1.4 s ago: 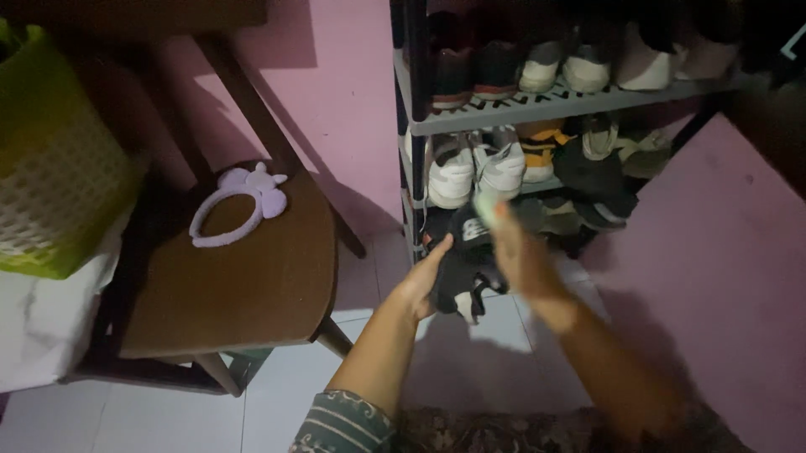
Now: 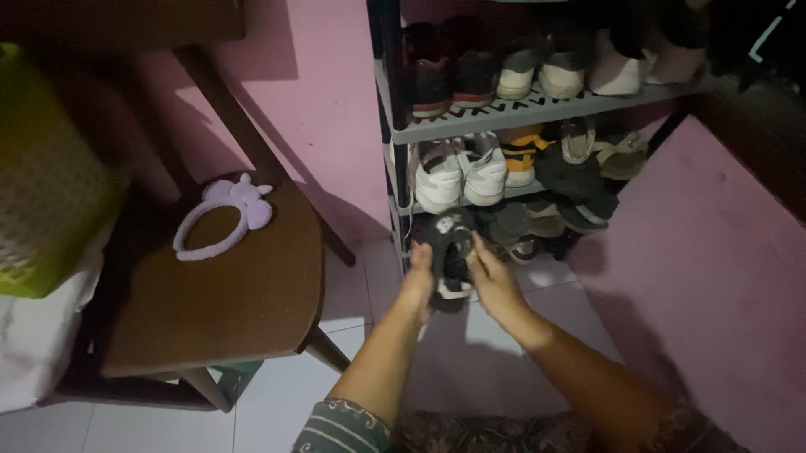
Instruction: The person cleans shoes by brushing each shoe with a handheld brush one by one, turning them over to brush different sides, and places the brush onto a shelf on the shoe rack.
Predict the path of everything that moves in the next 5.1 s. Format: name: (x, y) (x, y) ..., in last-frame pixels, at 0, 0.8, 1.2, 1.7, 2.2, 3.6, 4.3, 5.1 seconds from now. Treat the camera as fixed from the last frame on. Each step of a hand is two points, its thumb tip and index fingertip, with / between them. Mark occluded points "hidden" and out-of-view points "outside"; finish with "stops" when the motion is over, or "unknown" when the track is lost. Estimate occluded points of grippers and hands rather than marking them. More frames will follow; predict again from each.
small black shoe with white logo: (450, 255) (470, 244) (455, 240) (445, 225) (455, 230) (478, 232) (472, 235) (507, 176)
light green brush with orange spot: hidden (501, 264) (485, 248) (468, 271) (492, 240) (509, 217) (507, 226) (519, 239)
left hand: (417, 246)/(429, 242) (496, 303)/(456, 225) (444, 253)/(459, 241) (428, 241)/(440, 242) (435, 247)/(446, 250) (476, 261)/(472, 229) (459, 279)/(472, 251) (501, 233)/(482, 185)
right hand: (467, 250)/(467, 225) (497, 246)/(493, 231) (486, 257)/(488, 226) (476, 277)/(477, 240) (486, 265)/(491, 242) (513, 227)/(512, 203) (499, 237)/(506, 203) (503, 252)/(519, 217)

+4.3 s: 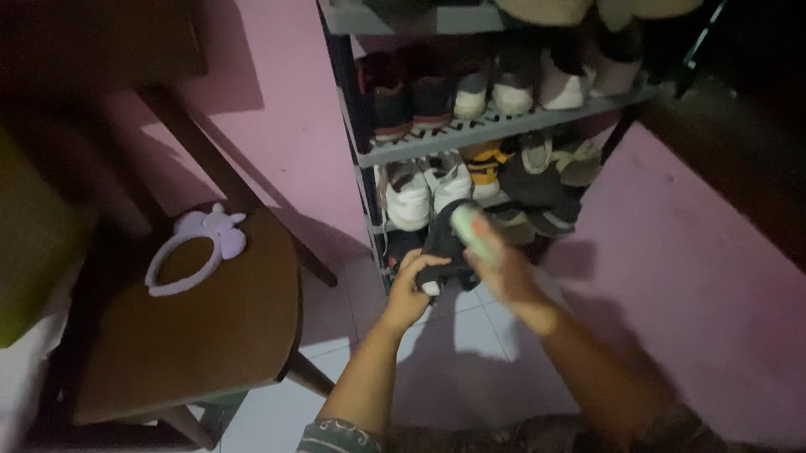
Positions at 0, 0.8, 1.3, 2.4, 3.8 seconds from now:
small black shoe with white logo: (446, 245) (474, 189) (491, 99) hidden hidden
light green brush with orange spot: (477, 235) (488, 247) (516, 167) (514, 68) (459, 104)
left hand: (436, 289)/(447, 261) (471, 243)/(452, 197) (488, 164)/(459, 122) (478, 110)/(460, 85) (445, 159)/(422, 102)
right hand: (470, 247)/(475, 214) (474, 261)/(487, 226) (499, 175)/(520, 151) (500, 79)/(533, 52) (472, 117)/(461, 95)

